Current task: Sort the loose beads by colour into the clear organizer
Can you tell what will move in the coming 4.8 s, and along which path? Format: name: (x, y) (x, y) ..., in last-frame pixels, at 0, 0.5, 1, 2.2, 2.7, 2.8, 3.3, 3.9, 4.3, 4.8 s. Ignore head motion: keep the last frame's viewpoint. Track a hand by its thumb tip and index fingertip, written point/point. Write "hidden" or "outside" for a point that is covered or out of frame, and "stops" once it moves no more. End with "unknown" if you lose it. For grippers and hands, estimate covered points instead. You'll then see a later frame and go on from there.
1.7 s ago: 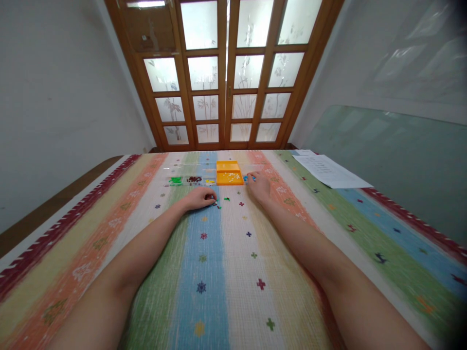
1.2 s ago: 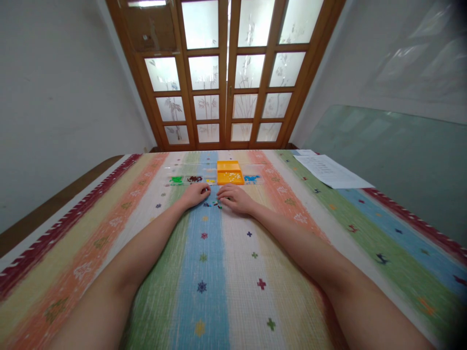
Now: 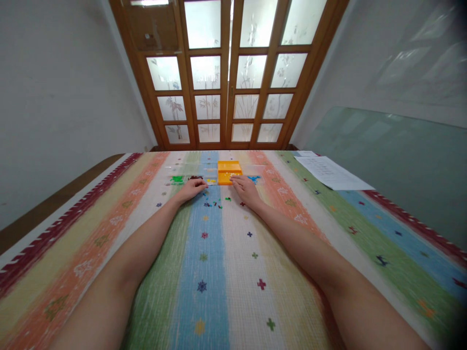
left hand: (208, 187)/(208, 189) (206, 184)/(207, 186) (207, 187)/(208, 190) (209, 192)/(210, 194) (216, 205)/(217, 204) (215, 205)/(216, 205) (215, 199)/(213, 199) (201, 179)/(199, 179) (197, 176)/(194, 175) (204, 191)/(207, 190)
right hand: (233, 182)/(229, 181) (215, 209)/(209, 210) (216, 208)/(208, 209) (220, 198)/(213, 198) (231, 186)/(225, 185) (233, 184)/(227, 182) (254, 173)/(249, 174) (250, 175)/(246, 176) (248, 175)/(244, 177) (236, 182)/(233, 182)

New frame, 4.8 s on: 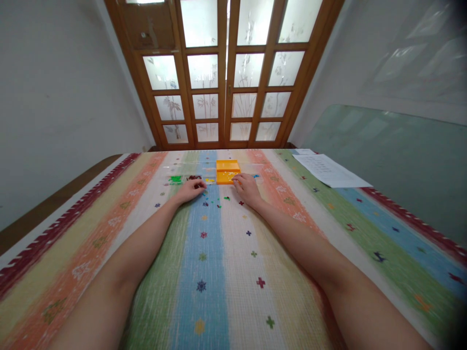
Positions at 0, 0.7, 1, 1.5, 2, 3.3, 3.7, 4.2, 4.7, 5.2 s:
left hand: (203, 190)/(206, 189) (211, 196)/(214, 196) (217, 200)/(219, 198) (217, 199)/(218, 199) (213, 194)/(214, 195) (176, 175)/(176, 175) (177, 175)/(178, 175) (185, 176)/(187, 177) (198, 180)/(200, 180) (209, 193)/(212, 194)
right hand: (235, 181)/(231, 181) (228, 190)/(227, 193) (228, 190)/(227, 193) (229, 193)/(228, 195) (228, 196)/(228, 197) (217, 203)/(210, 202) (218, 203)/(212, 201) (220, 202)/(214, 201) (229, 189)/(224, 187) (250, 176)/(248, 174)

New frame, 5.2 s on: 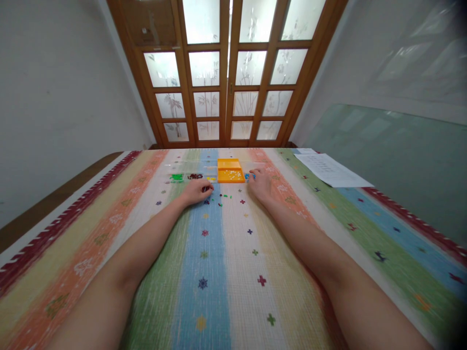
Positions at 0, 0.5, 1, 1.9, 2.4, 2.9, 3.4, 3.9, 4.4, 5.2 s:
dark green bead: (220, 204) (220, 204) (220, 204) (220, 204) (220, 204) (220, 204) (220, 204) (220, 204) (222, 202) (194, 174)
left hand: (210, 191)/(213, 192) (213, 199)/(214, 200) (197, 176)/(197, 177) (196, 179)/(196, 181) (206, 205)/(210, 204) (207, 190)/(207, 188) (190, 172)/(187, 171) (220, 202)/(222, 201) (222, 205)/(222, 206) (195, 176)/(196, 176)
right hand: (252, 174)/(249, 173) (244, 178)/(240, 177) (241, 179)/(238, 179) (226, 191)/(224, 194) (228, 190)/(226, 194) (227, 191)/(226, 194) (227, 191)/(226, 195) (230, 187)/(228, 190) (230, 187)/(228, 190) (219, 206)/(215, 207)

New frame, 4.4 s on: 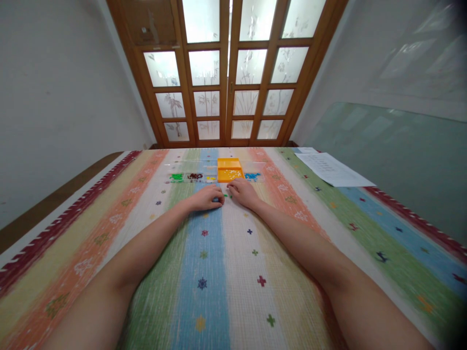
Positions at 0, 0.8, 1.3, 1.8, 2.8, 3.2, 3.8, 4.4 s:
dark green bead: (222, 202) (194, 174) (175, 172) hidden hidden hidden hidden hidden
left hand: (221, 205)/(222, 206) (194, 175)/(195, 176) (176, 174)/(176, 173) (183, 174)/(184, 174) (213, 199)/(214, 199) (210, 190)/(211, 190) (189, 174)/(188, 174) (208, 184)/(210, 183)
right hand: (230, 187)/(228, 190) (219, 206)/(215, 207) (219, 205)/(213, 206) (221, 199)/(217, 200) (229, 187)/(228, 191) (227, 190)/(227, 194) (225, 193)/(224, 196) (233, 183)/(232, 188)

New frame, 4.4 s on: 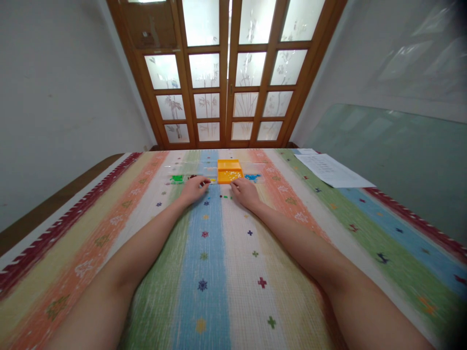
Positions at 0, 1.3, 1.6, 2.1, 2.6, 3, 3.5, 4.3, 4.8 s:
dark brown bead: (221, 196) (221, 196) (221, 196) (221, 196) (221, 196) (218, 192) (193, 176) hidden hidden
left hand: (208, 185)/(210, 184) (207, 181)/(209, 181) (187, 173)/(187, 173) (177, 174)/(176, 173) (218, 193)/(220, 193) (217, 194)/(218, 193) (193, 177)/(194, 177) (198, 179)/(200, 176) (218, 193)/(221, 192)
right hand: (233, 185)/(232, 189) (228, 190)/(227, 193) (225, 195)/(223, 196) (224, 198)/(221, 199) (232, 186)/(231, 190) (231, 186)/(231, 190) (224, 196)/(223, 198) (214, 207)/(207, 202) (243, 175)/(238, 176)

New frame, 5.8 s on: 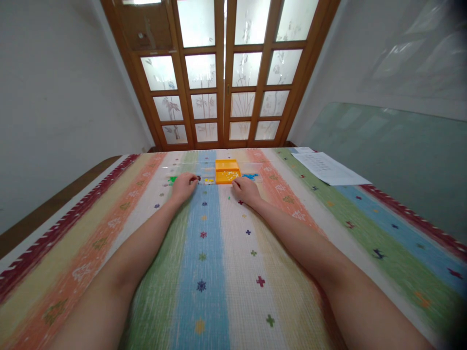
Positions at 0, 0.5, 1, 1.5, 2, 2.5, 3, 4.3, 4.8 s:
green bead: (196, 180) (178, 176) hidden hidden hidden hidden hidden hidden hidden
left hand: (197, 181)/(199, 181) (178, 177)/(179, 177) (212, 189)/(214, 188) (225, 202)/(226, 202) (221, 199)/(221, 200) (181, 177)/(181, 178) (181, 178)/(181, 179) (208, 188)/(206, 180) (222, 200)/(225, 186)
right hand: (234, 183)/(235, 188) (229, 190)/(230, 194) (235, 182)/(235, 187) (235, 182)/(235, 187) (234, 183)/(234, 188) (234, 183)/(235, 189) (252, 171)/(249, 167) (245, 172)/(244, 176) (235, 164)/(238, 163)

